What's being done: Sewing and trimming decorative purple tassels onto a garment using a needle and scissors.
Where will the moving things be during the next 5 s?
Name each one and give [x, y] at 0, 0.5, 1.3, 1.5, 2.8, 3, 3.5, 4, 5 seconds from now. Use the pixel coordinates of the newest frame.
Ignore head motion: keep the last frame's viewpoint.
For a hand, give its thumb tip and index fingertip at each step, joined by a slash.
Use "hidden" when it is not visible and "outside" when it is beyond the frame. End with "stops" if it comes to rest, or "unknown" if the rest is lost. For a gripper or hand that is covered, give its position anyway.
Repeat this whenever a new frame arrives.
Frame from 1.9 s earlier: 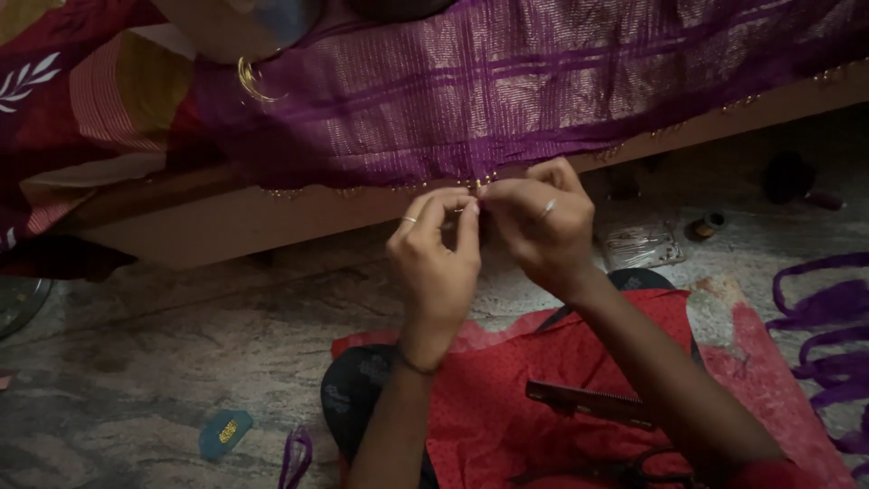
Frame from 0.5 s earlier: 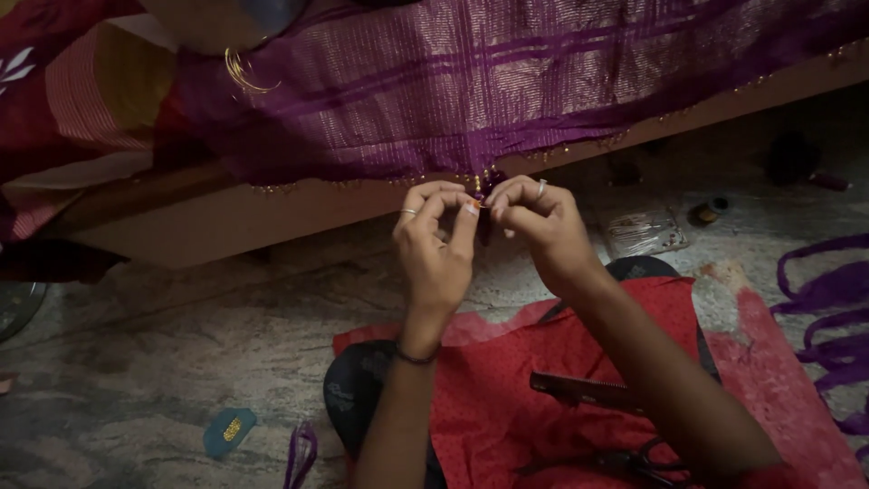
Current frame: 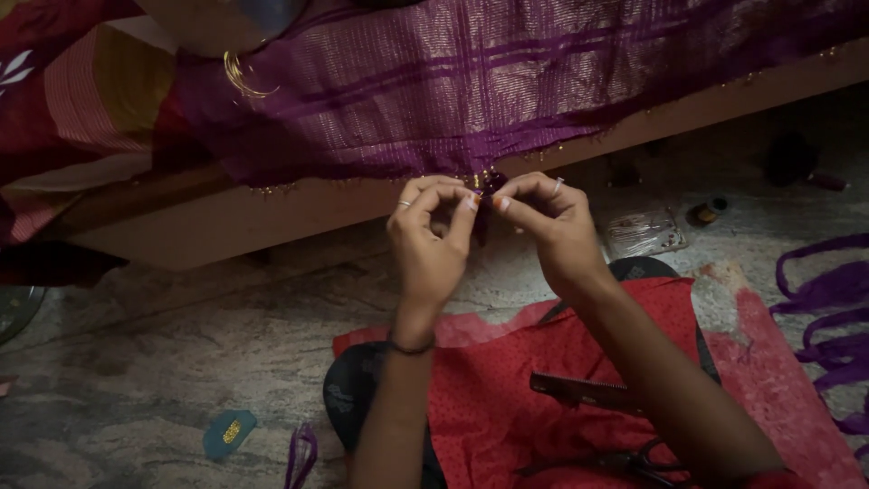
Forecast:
large black-handled scissors: [625, 463] [625, 463] [625, 463] [625, 463] [678, 393] [621, 305] [602, 292] [598, 283] [630, 229]
purple tassel thread bundle: [485, 217] [482, 217] [496, 218] [502, 214] [474, 206] [478, 208] [474, 212] [484, 179] [487, 226]
short piece of gold wire: [485, 198] [483, 194] hidden hidden [469, 202] [471, 201] [466, 199] [462, 187] hidden
left hand: [469, 198]/[469, 197] [459, 195]/[459, 198] [480, 175]/[480, 213] [456, 182]/[481, 201] [465, 207]/[474, 210] [464, 207]/[475, 211] [456, 206]/[462, 212] [459, 192]/[463, 197] [482, 198]/[495, 198]
right hand: [501, 205]/[498, 201] [505, 203]/[506, 197] [515, 183]/[513, 180] [516, 186]/[516, 184] [683, 415]/[675, 416] [631, 358]/[646, 364] [616, 335]/[622, 343] [608, 328]/[634, 336] [656, 283]/[687, 277]

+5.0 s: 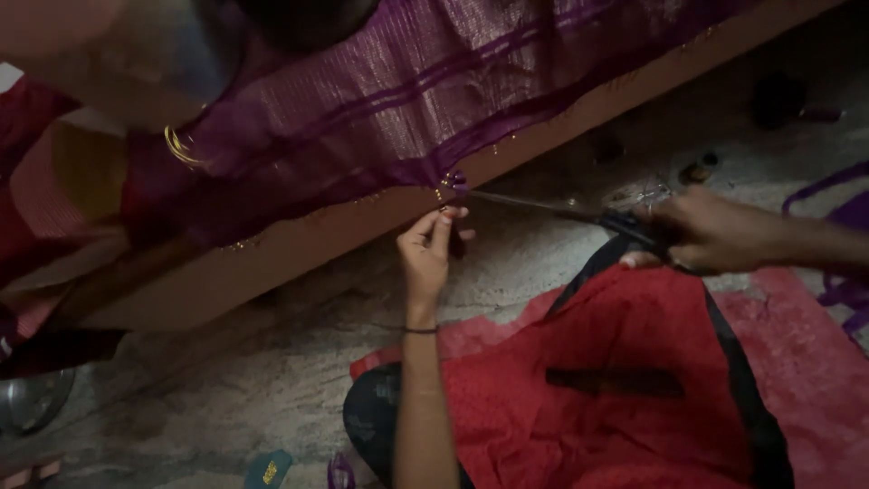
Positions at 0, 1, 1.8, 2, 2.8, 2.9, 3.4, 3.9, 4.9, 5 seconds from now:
large black-handled scissors: [591, 219] [566, 222] [576, 217] [643, 269] [635, 432] stops
purple tassel thread bundle: [455, 238] [451, 257] [462, 240] [460, 244] [472, 270] [484, 289] [535, 300] [535, 271] [557, 302] [561, 299]
metal needle: hidden hidden hidden hidden [503, 292] [516, 304] hidden hidden hidden hidden
left hand: [445, 212]/[459, 208] [443, 235]/[463, 242] [452, 222]/[462, 217] [447, 230]/[460, 224] [441, 249]/[451, 241] [425, 247]/[431, 239] [424, 243]/[420, 252] [425, 187]/[427, 181] [436, 183]/[441, 190] [442, 190]/[444, 194]
right hand: [630, 265]/[663, 253] [600, 260]/[648, 231] [610, 252]/[626, 227] [640, 304]/[673, 293] [502, 300]/[505, 314] [529, 317]/[521, 313] [545, 317]/[542, 319] [542, 299]/[532, 303] [552, 278]/[543, 280] [546, 270]/[542, 266]

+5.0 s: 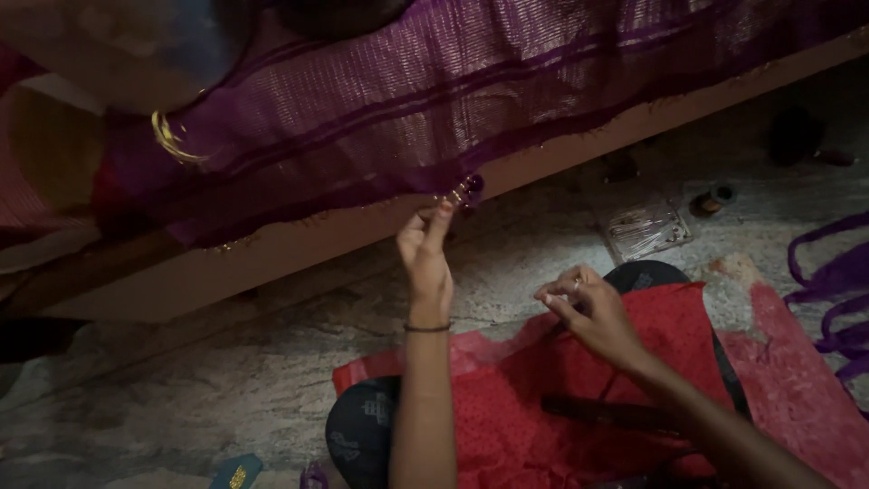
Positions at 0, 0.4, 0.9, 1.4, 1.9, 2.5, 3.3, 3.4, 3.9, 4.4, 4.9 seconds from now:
purple tassel thread bundle: [559, 330] [481, 287] [463, 256] [497, 290] [466, 260] stops
left hand: [448, 207]/[449, 211] [450, 234]/[451, 230] [439, 230]/[441, 226] [434, 195]/[435, 189] [442, 225]/[445, 225] [439, 238]/[442, 240] stops
right hand: [546, 298]/[542, 294] [483, 247]/[474, 235] [470, 231]/[462, 225] [492, 252]/[489, 248] [470, 236]/[458, 227] [459, 229]/[449, 220] stops

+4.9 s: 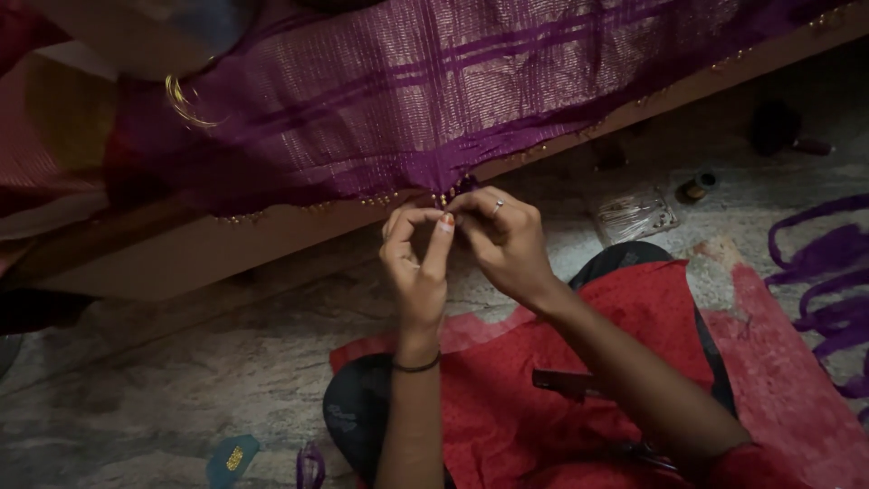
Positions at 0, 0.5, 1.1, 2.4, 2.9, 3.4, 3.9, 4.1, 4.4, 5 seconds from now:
purple tassel thread bundle: [463, 238] [461, 237] hidden [453, 212] [451, 217] [439, 213] [438, 201] [437, 201] [442, 212] [465, 221]
left hand: [448, 220]/[447, 222] [446, 220]/[447, 221] [447, 215]/[437, 215] [443, 186]/[456, 180] [436, 183]/[452, 184] [427, 186]/[444, 193] [434, 198]/[459, 196] [436, 203]/[460, 199] [442, 210]/[430, 174] [453, 210]/[441, 223]
right hand: [463, 214]/[451, 207] [465, 212]/[451, 205] [451, 207]/[441, 192] [459, 139]/[445, 141] [451, 129]/[436, 127] [437, 116]/[423, 116] [440, 91]/[432, 95] [444, 91]/[436, 93] [474, 139]/[468, 140] [492, 247]/[481, 240]

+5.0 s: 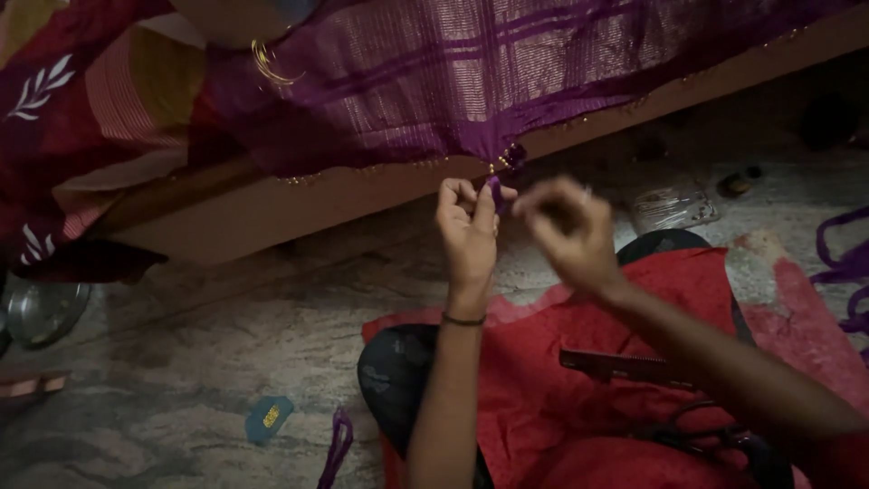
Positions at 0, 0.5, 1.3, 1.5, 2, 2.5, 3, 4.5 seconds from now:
dark comb: [623, 368] [623, 368] [623, 368] [623, 368] [623, 368] [623, 368] [623, 368] [597, 220]
purple tassel thread bundle: [497, 197] [495, 196] [509, 183] [504, 190] [500, 196] [502, 187] [510, 190] [503, 185]
left hand: [486, 185]/[474, 198] [482, 201]/[474, 187] [492, 175]/[504, 165] [490, 178]/[501, 171] [490, 188]/[506, 183] [483, 186]/[495, 178] [502, 176]/[520, 171] [492, 172]/[508, 169]
right hand: [523, 222]/[513, 214] [505, 184]/[489, 195] [548, 235]/[538, 243] [543, 248]/[534, 255] [518, 180]/[505, 173] [506, 200]/[491, 200] [597, 348]/[596, 333] [569, 197]/[559, 182]

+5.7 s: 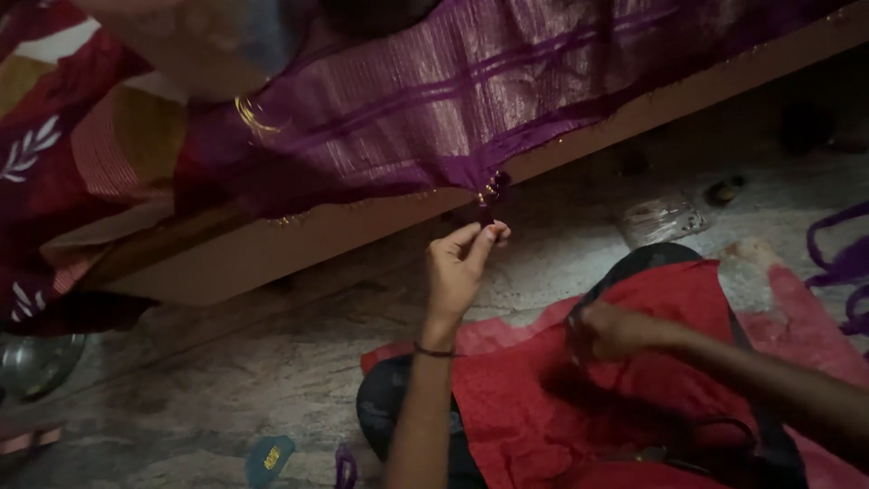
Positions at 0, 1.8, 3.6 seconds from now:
left hand: [492, 227]/[502, 224] [475, 222]/[480, 216] [480, 210]/[490, 211]
right hand: [578, 342]/[569, 340] [295, 136]/[285, 121] outside

